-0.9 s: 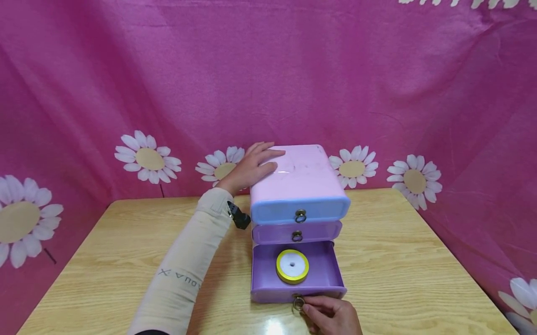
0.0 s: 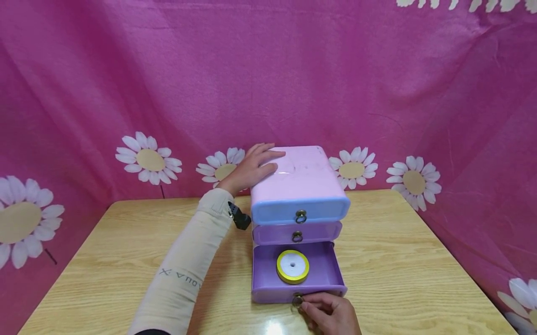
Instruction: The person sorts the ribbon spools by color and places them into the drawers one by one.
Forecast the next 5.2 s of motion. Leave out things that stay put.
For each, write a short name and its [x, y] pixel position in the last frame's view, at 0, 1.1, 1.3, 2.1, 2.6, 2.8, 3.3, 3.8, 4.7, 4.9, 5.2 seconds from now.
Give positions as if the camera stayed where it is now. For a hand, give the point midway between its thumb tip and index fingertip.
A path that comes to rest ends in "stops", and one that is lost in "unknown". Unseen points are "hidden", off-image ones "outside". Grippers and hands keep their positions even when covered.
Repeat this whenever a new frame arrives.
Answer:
yellow ribbon spool: [293, 265] [291, 255] [291, 252] hidden hidden hidden hidden hidden hidden hidden hidden
purple plastic drawer with ring pull: [298, 293] [297, 279] [297, 274] [295, 259] [295, 255] [295, 255] stops
right hand: [304, 298] [303, 281] [303, 276] [303, 261] [303, 257] stops

